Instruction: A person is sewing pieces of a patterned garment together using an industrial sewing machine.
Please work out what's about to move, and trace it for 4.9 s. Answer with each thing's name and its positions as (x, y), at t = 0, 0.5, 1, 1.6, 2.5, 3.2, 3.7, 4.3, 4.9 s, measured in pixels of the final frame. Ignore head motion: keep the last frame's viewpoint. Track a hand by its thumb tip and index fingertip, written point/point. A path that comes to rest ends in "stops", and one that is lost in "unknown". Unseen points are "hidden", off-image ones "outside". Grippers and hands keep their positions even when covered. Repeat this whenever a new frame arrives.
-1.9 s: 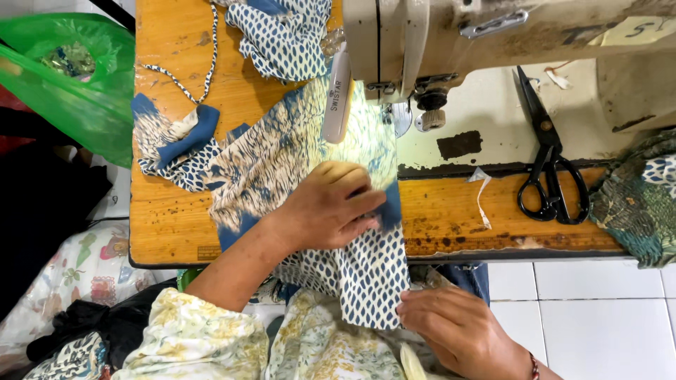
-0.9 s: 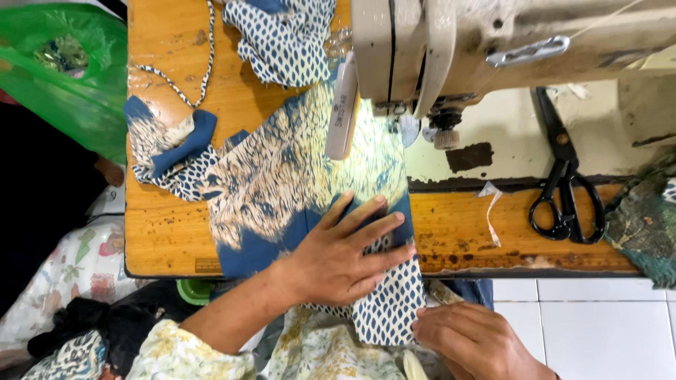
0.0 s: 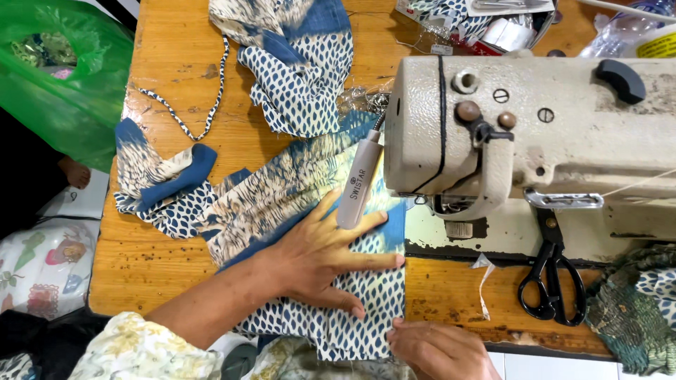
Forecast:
large blue and cream patterned fabric panel: (306, 216) (305, 204) (300, 187) (311, 180) (301, 184) (329, 292) (341, 276) (327, 287) (356, 368)
small blue and cream patterned fabric strip: (164, 185) (164, 185) (164, 185) (164, 185) (164, 185) (164, 185) (164, 185) (164, 185) outside
left hand: (359, 319)/(399, 262) (376, 285)/(402, 251) (366, 247)/(400, 220) (380, 235)/(382, 230) (369, 204)/(380, 203) outside/(338, 362) (394, 368)/(424, 323) (268, 242)/(257, 223) outside
right hand: (390, 364)/(391, 350) (406, 308)/(392, 299) (409, 259)/(394, 252) (431, 250)/(402, 230) outside (378, 366)/(368, 322) (453, 338)/(482, 316) (408, 360)/(419, 343) outside

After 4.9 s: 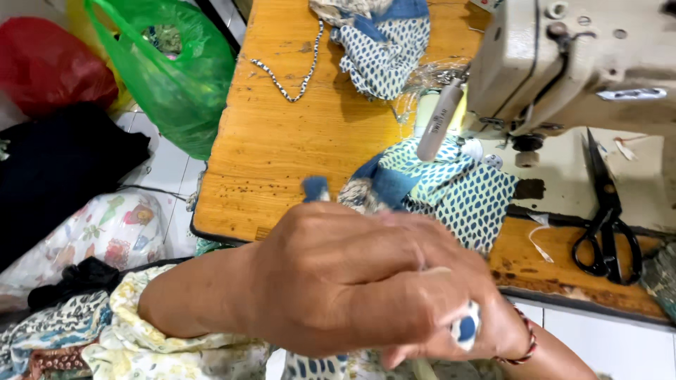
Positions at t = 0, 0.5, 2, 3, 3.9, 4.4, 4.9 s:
large blue and cream patterned fabric panel: (433, 190) (433, 190) (385, 178) (391, 172) (364, 173) (352, 169) (350, 169)
small blue and cream patterned fabric strip: (459, 325) (449, 300) (431, 262) (428, 260) (425, 252) (424, 243) (425, 242)
left hand: (436, 319)/(451, 287) (422, 207)/(432, 211) (511, 182)/(498, 183) (503, 181)/(521, 167) (454, 210)/(454, 163) (451, 201)/(452, 154) (455, 202)/(456, 151)
right hand: (393, 352)/(402, 248) (467, 350)/(495, 337) (456, 290)/(425, 265) (434, 285)/(408, 250) (487, 203)/(473, 180) (492, 172)/(465, 144) (495, 177)/(460, 145)

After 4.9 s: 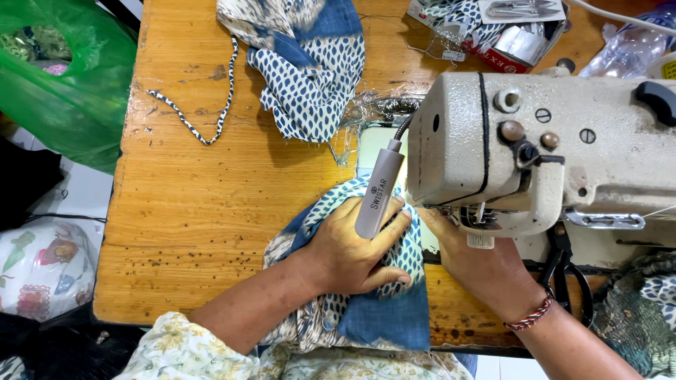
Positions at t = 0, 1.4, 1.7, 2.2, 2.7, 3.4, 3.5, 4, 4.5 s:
large blue and cream patterned fabric panel: (290, 243) (370, 203) (312, 228) (297, 247) (294, 249) (299, 241) (303, 240) (305, 249) (296, 246)
small blue and cream patterned fabric strip: (386, 306) (403, 283) (398, 293) (395, 257) (376, 279) (367, 269) (374, 268) (387, 266) (381, 259)
left hand: (415, 278)/(412, 211) (402, 274)/(410, 215) (389, 270)/(399, 220) (395, 338)/(391, 286) (369, 322)/(358, 316) (315, 312)/(360, 300) (333, 313)/(369, 306) (413, 336)/(409, 331) (399, 327)/(399, 327)
right hand: (455, 228)/(415, 197) (655, 299)/outside (642, 312)/outside (425, 350)/(424, 322) (401, 352)/(405, 346) (393, 351)/(393, 321) (406, 355)/(408, 327) (400, 368)/(410, 350) (395, 366)/(407, 350)

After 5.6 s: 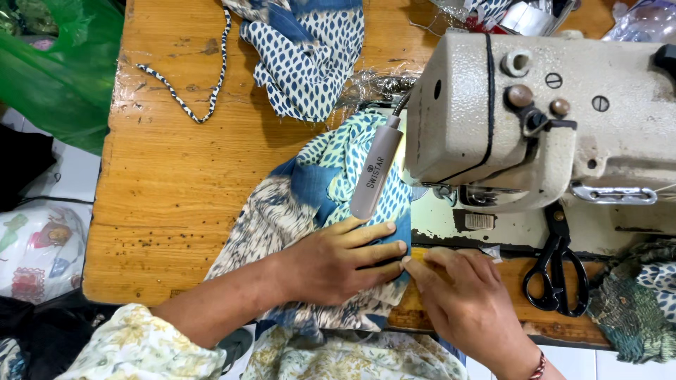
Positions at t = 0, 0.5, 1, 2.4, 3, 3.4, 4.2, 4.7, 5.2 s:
large blue and cream patterned fabric panel: (285, 206) (277, 193) (270, 196) (281, 238) (296, 230) (291, 212) (295, 200) (285, 208) (288, 189)
small blue and cream patterned fabric strip: (386, 211) (392, 212) (389, 204) (373, 235) (388, 242) (379, 223) (382, 214) (378, 217) (391, 194)
left hand: (380, 275)/(399, 266) (366, 218)/(380, 212) (372, 248)/(363, 225) (385, 354)/(377, 353) (407, 356)/(402, 338) (384, 288)/(397, 276) (407, 288)/(413, 280) (377, 308)/(401, 301) (371, 252)/(399, 248)
right hand: (426, 280)/(409, 264) (435, 268)/(426, 248) (363, 341)/(367, 327) (385, 373)/outside (423, 351)/(407, 349) (379, 336)/(396, 300) (405, 345)/(407, 315) (421, 318)/(406, 293) (431, 265)/(408, 245)

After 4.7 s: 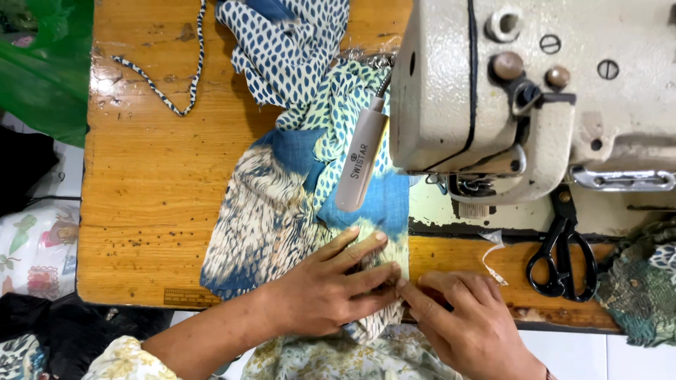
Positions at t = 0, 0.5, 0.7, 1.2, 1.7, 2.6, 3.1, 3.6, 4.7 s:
large blue and cream patterned fabric panel: (275, 201) (277, 181) (278, 165) (282, 185) (285, 186) (282, 184) (279, 178) (278, 168) (284, 162)
small blue and cream patterned fabric strip: (372, 206) (385, 181) (383, 177) (382, 189) (380, 187) (382, 189) (381, 182) (384, 181) (381, 185)
left hand: (372, 301)/(397, 292) (366, 243)/(395, 237) (373, 223)/(396, 215) (396, 259)/(396, 268) (393, 269)/(389, 279) (384, 279)/(389, 269) (373, 292)/(407, 266) (360, 275)/(402, 251) (362, 305)/(386, 244)
right hand: (419, 309)/(404, 283) (429, 254)/(404, 234) (432, 230)/(410, 207) (425, 301)/(405, 285) (426, 307)/(406, 297) (417, 324)/(398, 302) (412, 325)/(398, 300) (413, 305)/(395, 284) (412, 280)/(395, 261)

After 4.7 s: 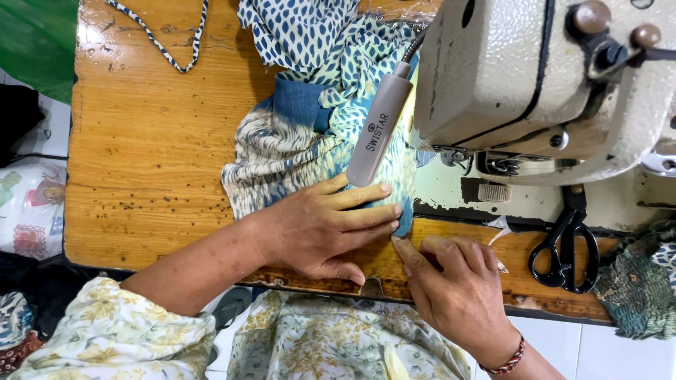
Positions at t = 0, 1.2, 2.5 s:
large blue and cream patterned fabric panel: (290, 132) (293, 112) (291, 109)
small blue and cream patterned fabric strip: (391, 164) (362, 111) hidden
left hand: (365, 284)/(392, 224) (377, 237)/(406, 176) (381, 194)/(379, 138)
right hand: (414, 263)/(398, 243) (441, 207)/(419, 179) outside

